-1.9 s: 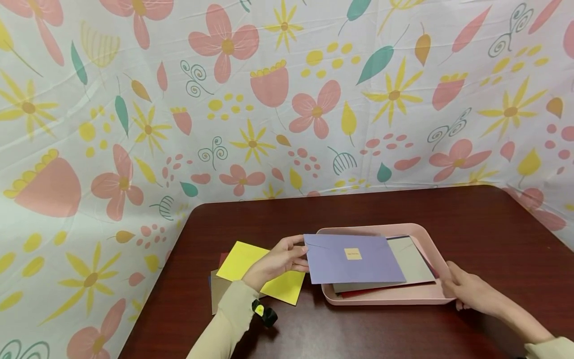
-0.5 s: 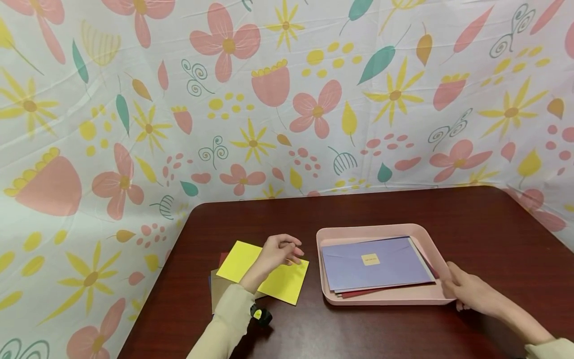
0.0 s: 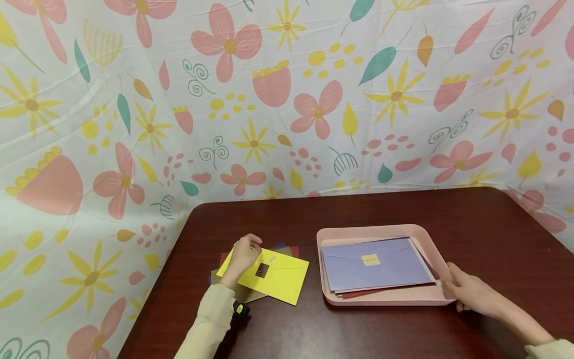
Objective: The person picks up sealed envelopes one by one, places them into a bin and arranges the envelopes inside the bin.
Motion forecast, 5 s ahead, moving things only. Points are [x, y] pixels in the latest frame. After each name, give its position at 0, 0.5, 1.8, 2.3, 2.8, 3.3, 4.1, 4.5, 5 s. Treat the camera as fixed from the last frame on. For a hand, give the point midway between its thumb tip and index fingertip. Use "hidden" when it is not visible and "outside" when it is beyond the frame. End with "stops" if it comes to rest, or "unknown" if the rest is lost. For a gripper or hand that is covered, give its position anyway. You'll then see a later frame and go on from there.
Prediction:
yellow envelope: [264, 272] [264, 272] [263, 266] [258, 265] [257, 256] [263, 254] [284, 251] [291, 251] [298, 249]
left hand: [271, 246] [259, 247] [245, 243] [235, 245] [231, 243] [233, 243] [248, 241] [256, 243] [265, 240]

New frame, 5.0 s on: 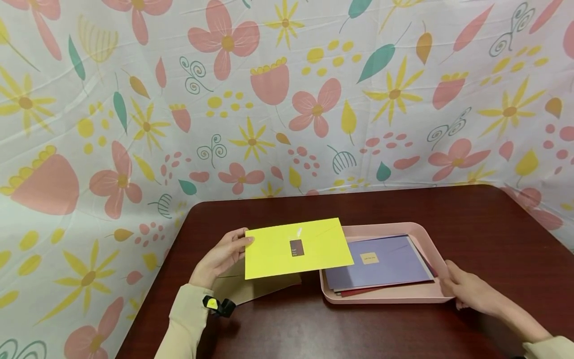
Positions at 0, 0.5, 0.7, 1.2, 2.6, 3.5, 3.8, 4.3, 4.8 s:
yellow envelope: [297, 248] [308, 253] [311, 254] [319, 254] [339, 259] [359, 261] [369, 262] [377, 264] [377, 264]
left hand: [263, 239] [272, 241] [275, 241] [279, 243] [303, 249] [320, 253] [321, 249] [300, 250] [262, 264]

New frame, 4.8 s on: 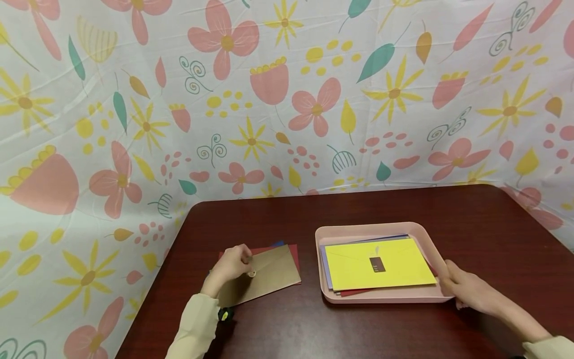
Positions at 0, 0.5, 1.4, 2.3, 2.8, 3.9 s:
gold envelope: [256, 277] [256, 277] [253, 273] [251, 268] [251, 266] [276, 259]
left hand: [262, 264] [237, 282] [229, 276] [228, 259] [226, 257] [243, 252]

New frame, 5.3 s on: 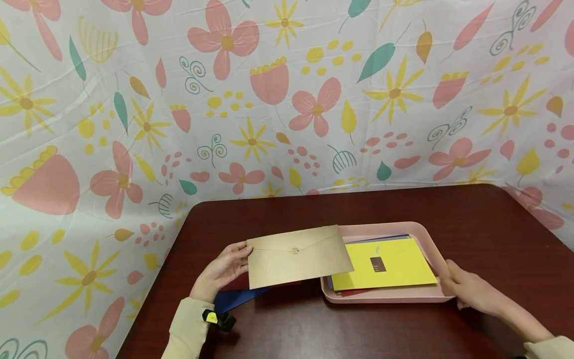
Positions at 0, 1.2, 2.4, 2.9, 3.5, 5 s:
gold envelope: [298, 255] [324, 259] [348, 261] [359, 263] [362, 263] [381, 266]
left hand: [265, 247] [288, 247] [315, 248] [323, 251] [324, 251] [297, 244]

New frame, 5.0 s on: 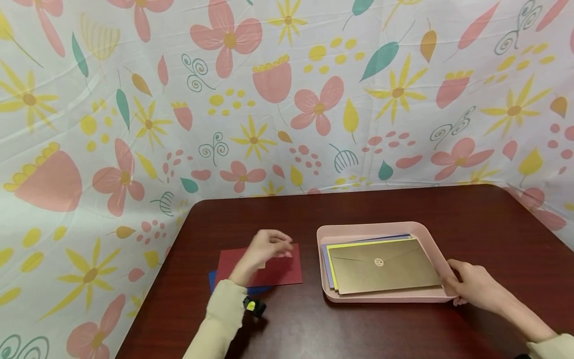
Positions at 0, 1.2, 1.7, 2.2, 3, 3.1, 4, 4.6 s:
dark red envelope: [265, 270] [257, 266] [256, 264] [259, 260] [278, 256] [280, 256] [310, 252] [325, 253]
left hand: [299, 243] [234, 265] [229, 252] [228, 251] [246, 247] [248, 246] [274, 239] [289, 237]

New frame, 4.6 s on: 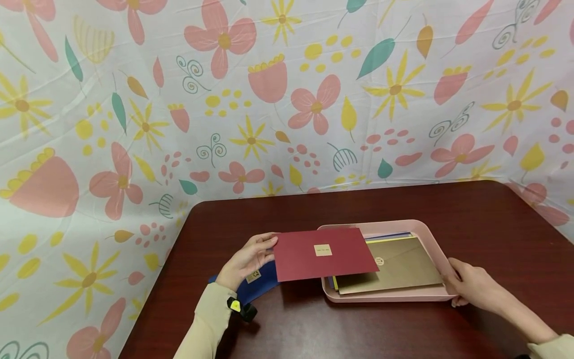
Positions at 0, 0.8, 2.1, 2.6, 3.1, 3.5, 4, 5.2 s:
dark red envelope: [324, 253] [339, 258] [375, 268] [378, 265] [382, 265] stops
dark blue envelope: [257, 283] [257, 283] [257, 283] [257, 283] [257, 283] [257, 283] [257, 283] [245, 268]
left hand: [288, 238] [305, 239] [335, 249] [337, 245] [334, 241] [293, 245] [242, 279] [220, 262]

